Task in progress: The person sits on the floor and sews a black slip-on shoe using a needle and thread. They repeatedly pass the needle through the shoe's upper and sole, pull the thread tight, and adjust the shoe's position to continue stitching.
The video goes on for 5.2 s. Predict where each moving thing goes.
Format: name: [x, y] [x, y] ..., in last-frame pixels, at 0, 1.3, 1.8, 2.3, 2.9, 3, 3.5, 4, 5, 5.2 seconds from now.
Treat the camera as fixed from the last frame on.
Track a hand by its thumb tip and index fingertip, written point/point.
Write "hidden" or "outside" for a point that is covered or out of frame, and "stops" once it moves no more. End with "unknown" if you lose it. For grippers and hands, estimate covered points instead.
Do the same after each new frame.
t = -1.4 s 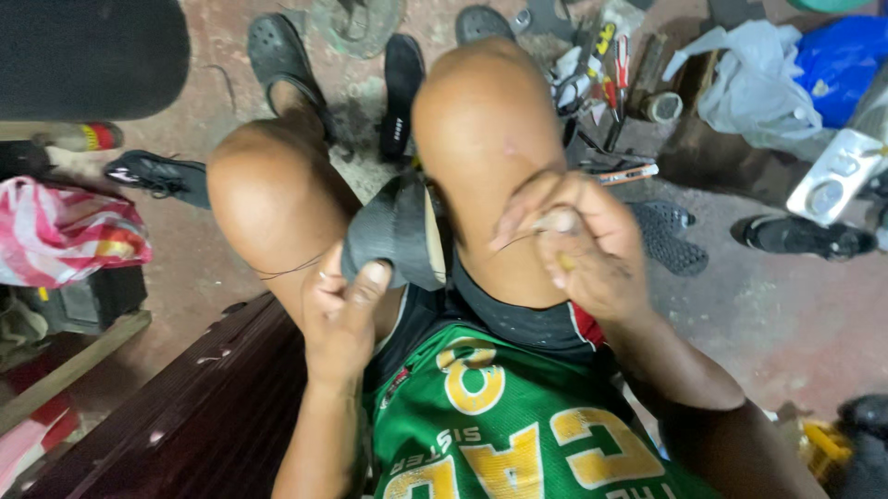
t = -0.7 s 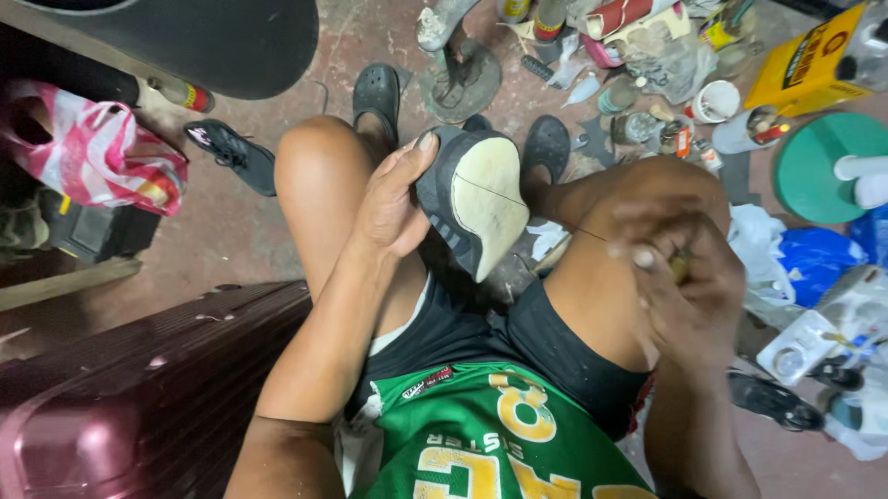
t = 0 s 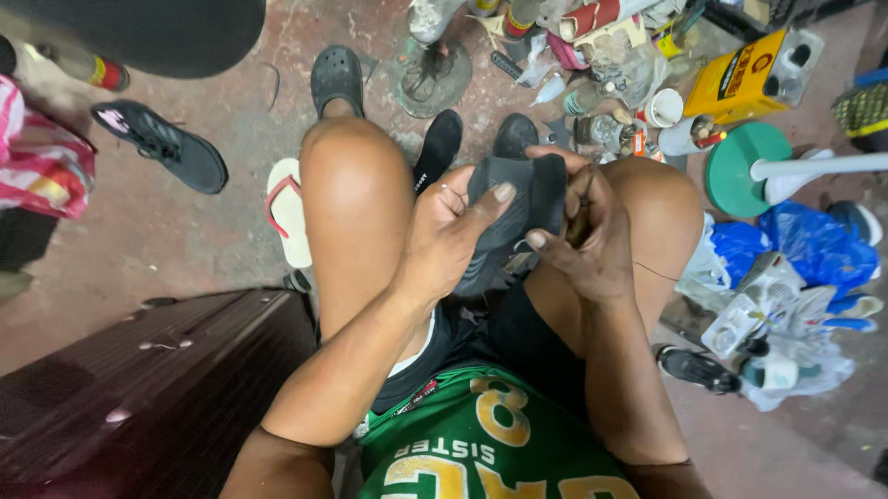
black sneaker with gray stripes: [511, 215] [539, 203] [529, 203] [541, 180] [513, 170] [506, 171] [444, 173] [454, 177] [514, 193] [518, 192]
sewing awl with yellow handle: [579, 222] hidden hidden hidden [583, 165] [573, 172] [617, 226] [550, 263] [621, 283] [613, 275]
black thread: [655, 274] [655, 274] [655, 274] [655, 274] [655, 274] [655, 274] [475, 203] [614, 215] stops
left hand: [506, 192]/[521, 185] [511, 184]/[541, 138] [542, 204]/[517, 183] [559, 201]/[533, 159] [528, 180]/[532, 156] [511, 178]/[515, 154] [405, 175]/[433, 126] [430, 198]/[451, 134] [542, 259]/[525, 225] [550, 260]/[526, 225]
right hand: [525, 234]/[569, 210] [635, 149]/[573, 117] [605, 149]/[572, 118] [617, 148]/[567, 130] [532, 202]/[564, 145] [524, 214]/[554, 130] [611, 203]/[599, 187] [500, 239]/[485, 207] [590, 265]/[577, 240] [583, 262]/[579, 248]

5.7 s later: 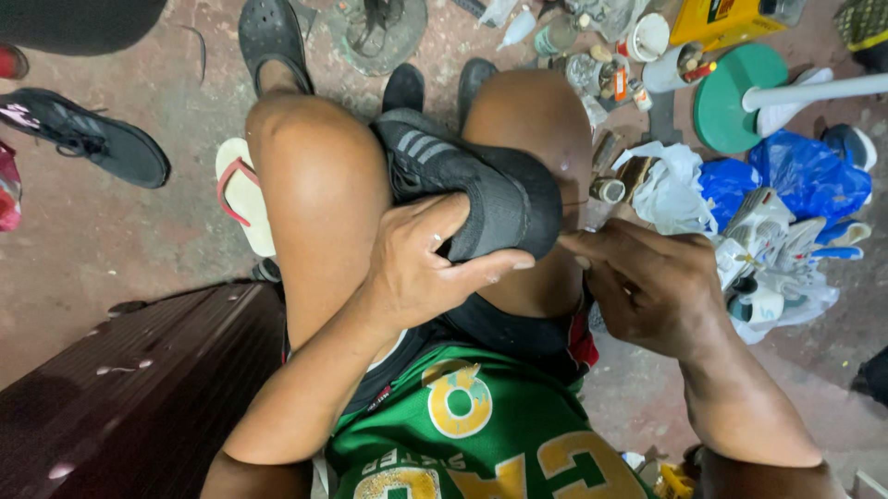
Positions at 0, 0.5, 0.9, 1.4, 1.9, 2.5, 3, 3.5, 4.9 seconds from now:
black sneaker with gray stripes: [475, 187] [474, 181] [467, 175] [467, 177] [480, 151] [473, 135] [466, 138] [463, 150] [462, 188]
sewing awl with yellow handle: [610, 272] [573, 252] [581, 262] [615, 231] [641, 219] [638, 218] [635, 217] [629, 226] [596, 269]
left hand: [523, 264]/[483, 231] [521, 258]/[487, 229] [517, 254]/[480, 220] [532, 265]/[505, 229] [325, 177]/[334, 178] [543, 237]/[531, 220] [514, 246]/[532, 212] [432, 250]/[452, 251] [459, 251]/[466, 254]
right hand: [596, 260]/[571, 236] [574, 251]/[573, 244] [555, 239]/[554, 232] [578, 226]/[588, 216] [631, 211]/[629, 213] [625, 214]/[624, 210] [610, 215]/[614, 210] [591, 221]/[605, 221] [547, 251]/[548, 241]

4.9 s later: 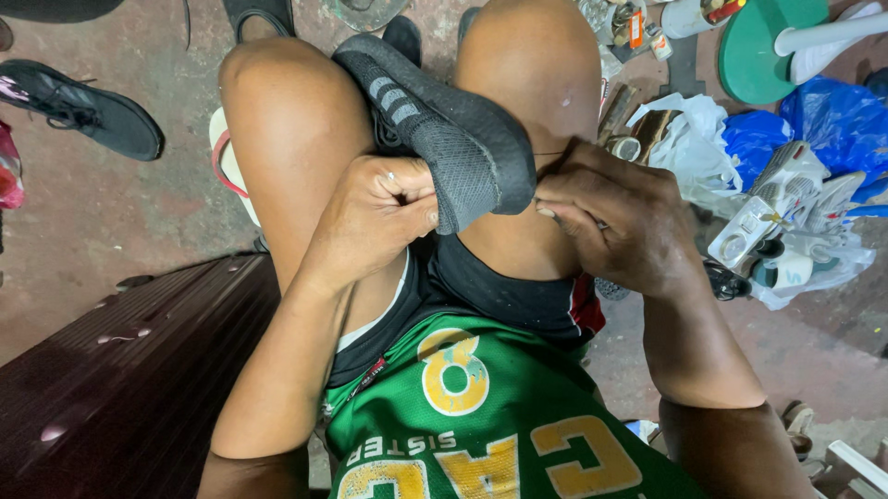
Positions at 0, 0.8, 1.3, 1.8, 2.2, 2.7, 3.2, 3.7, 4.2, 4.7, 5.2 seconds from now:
black sneaker with gray stripes: [444, 136] [437, 138] [444, 134] [425, 148] [398, 140] [398, 140] [398, 140] [398, 140] [398, 140] [398, 140] [448, 143]
sewing awl with yellow handle: [594, 222] hidden hidden [597, 187] [531, 235] [480, 234] [532, 247] [541, 238] [551, 227] [561, 215] [560, 203]
black thread: [549, 154] [552, 149] [554, 143] [529, 195] [502, 208] [508, 152] [482, 243] [494, 198] [515, 188] [496, 202] [544, 208]
left hand: [445, 208]/[452, 211] [434, 206]/[443, 208] [443, 197]/[433, 210] [379, 200]/[387, 174] [495, 265]/[489, 235] [382, 212]/[371, 190] [412, 238]/[424, 188] [487, 276]/[475, 182] [500, 280]/[461, 163] [315, 201]/[320, 170] [419, 202]/[405, 204]
right hand: [540, 205]/[540, 192] [529, 221]/[533, 200] [522, 202]/[579, 202] [593, 185]/[644, 201] [512, 232]/[570, 224] [449, 231]/[463, 201] [512, 273]/[516, 270] [519, 187]/[529, 185] [679, 167]/[692, 130] [521, 241]/[528, 154] [485, 222]/[516, 125]

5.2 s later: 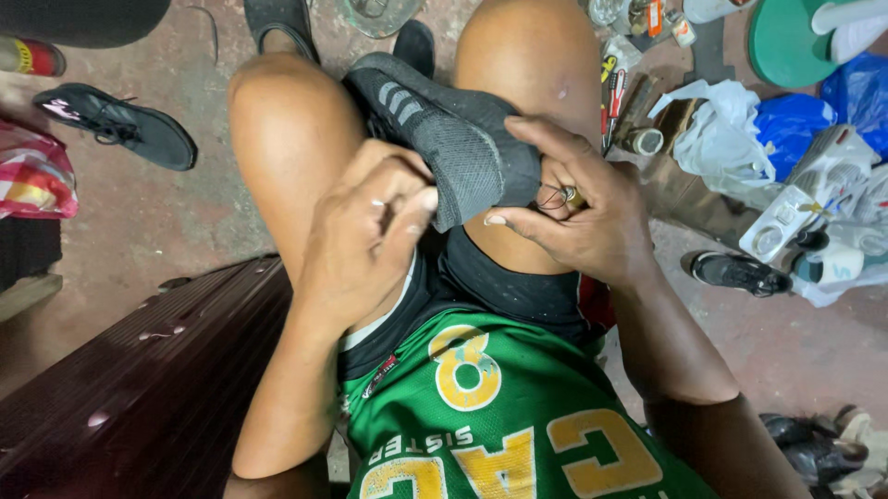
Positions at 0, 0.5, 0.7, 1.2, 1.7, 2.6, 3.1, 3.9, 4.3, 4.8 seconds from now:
black sneaker with gray stripes: [451, 141] [451, 144] [449, 142] [442, 140] [418, 148] [418, 148] [418, 148] [418, 148] [408, 154] [378, 172]
sewing awl with yellow handle: [569, 197] [564, 200] [566, 198] [556, 195] [549, 213] [586, 188] [594, 176] [562, 201] [600, 199] [517, 268]
black thread: [551, 202] [409, 183] [353, 172] [342, 174] [348, 167] [503, 203] [492, 215] [490, 208] [325, 200] [325, 200]
left hand: [426, 200]/[414, 202] [375, 205]/[377, 179] [355, 222]/[292, 236] [318, 201]/[290, 161] [400, 211]/[366, 227] [358, 211]/[348, 192] [387, 221]/[345, 235] [351, 223]/[350, 208] [418, 211]/[418, 190] [360, 243]/[374, 212]
right hand: [495, 218]/[521, 121] [493, 221]/[515, 127] [494, 219]/[516, 125] [490, 214]/[512, 125] [507, 249]/[535, 114] [544, 190]/[548, 206] [602, 169]/[577, 192] [586, 150]/[567, 185] [636, 148]/[583, 154] [475, 255]/[446, 228]

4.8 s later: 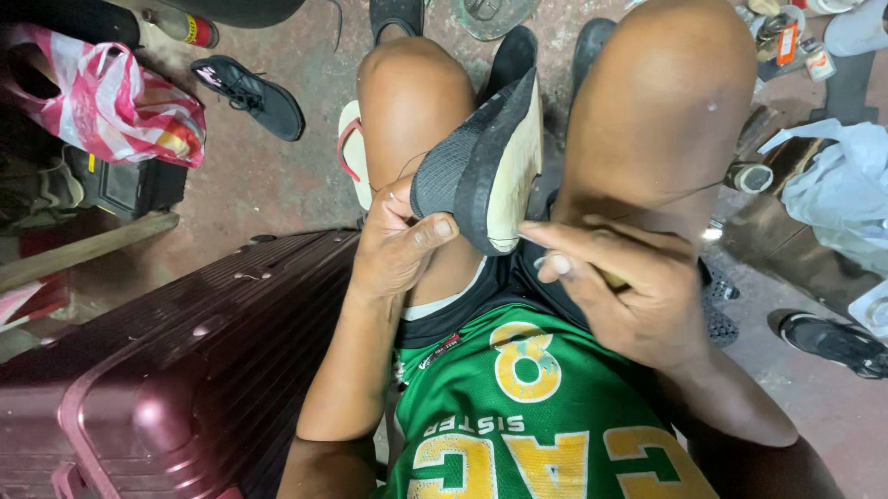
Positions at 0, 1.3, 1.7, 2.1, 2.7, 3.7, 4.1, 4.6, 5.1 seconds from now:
black sneaker with gray stripes: [486, 159] [531, 169] [534, 173] [539, 167] [534, 168] [575, 150] [576, 148] [564, 142] [572, 162]
sewing awl with yellow handle: [605, 274] [641, 298] [627, 271] [614, 247] [647, 264] [726, 252] [755, 247] [735, 242] [716, 254]
left hand: [452, 225]/[468, 199] [548, 255]/[536, 221] [552, 263]/[535, 226] [564, 255]/[547, 219] [559, 252]/[540, 218] [348, 172]/[323, 144] [618, 232]/[608, 215] [551, 219]/[560, 219] [531, 235]/[550, 228]
right hand: [562, 255]/[540, 223] [608, 252]/[588, 236] [626, 259]/[611, 235] [627, 257]/[614, 244] [616, 245]/[617, 236] [738, 240]/[722, 236] [713, 238]/[704, 233] [687, 234]/[680, 228] [665, 244]/[663, 231]

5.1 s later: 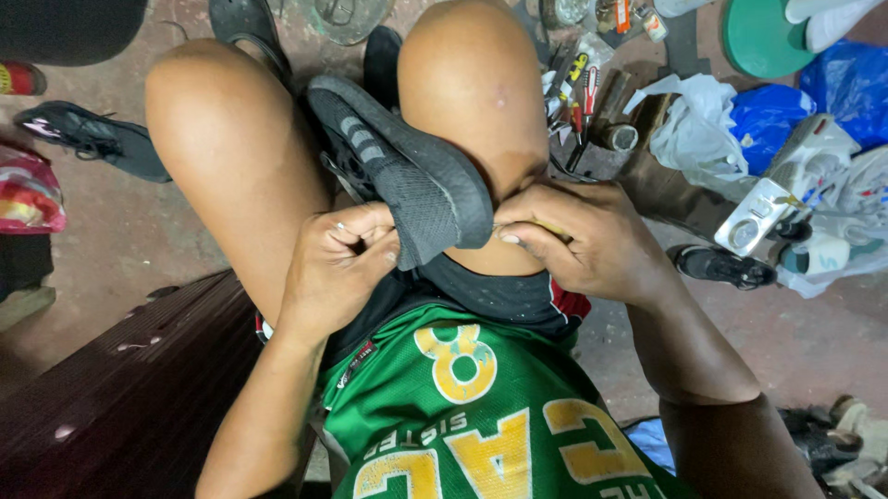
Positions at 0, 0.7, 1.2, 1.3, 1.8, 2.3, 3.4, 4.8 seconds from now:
black sneaker with gray stripes: [409, 169] [410, 187] [407, 186] [406, 186] [403, 182] [411, 181] [364, 165] [364, 165]
sewing awl with yellow handle: [552, 233] hidden hidden hidden hidden hidden [505, 240] hidden
black thread: hidden hidden hidden hidden hidden hidden [497, 204] [455, 200]
left hand: [398, 244]/[413, 235] [402, 250]/[419, 240] [399, 254]/[417, 239] [399, 255]/[417, 238] [389, 239]/[384, 237] [392, 238]/[388, 233] [453, 252]/[444, 231] [456, 282]/[413, 178]
right hand: [509, 231]/[504, 220] [489, 246]/[491, 237] [488, 246]/[492, 240] [486, 245]/[491, 243] [493, 239]/[479, 234] [470, 244]/[506, 227] [482, 240]/[545, 233] [489, 189]/[492, 177]

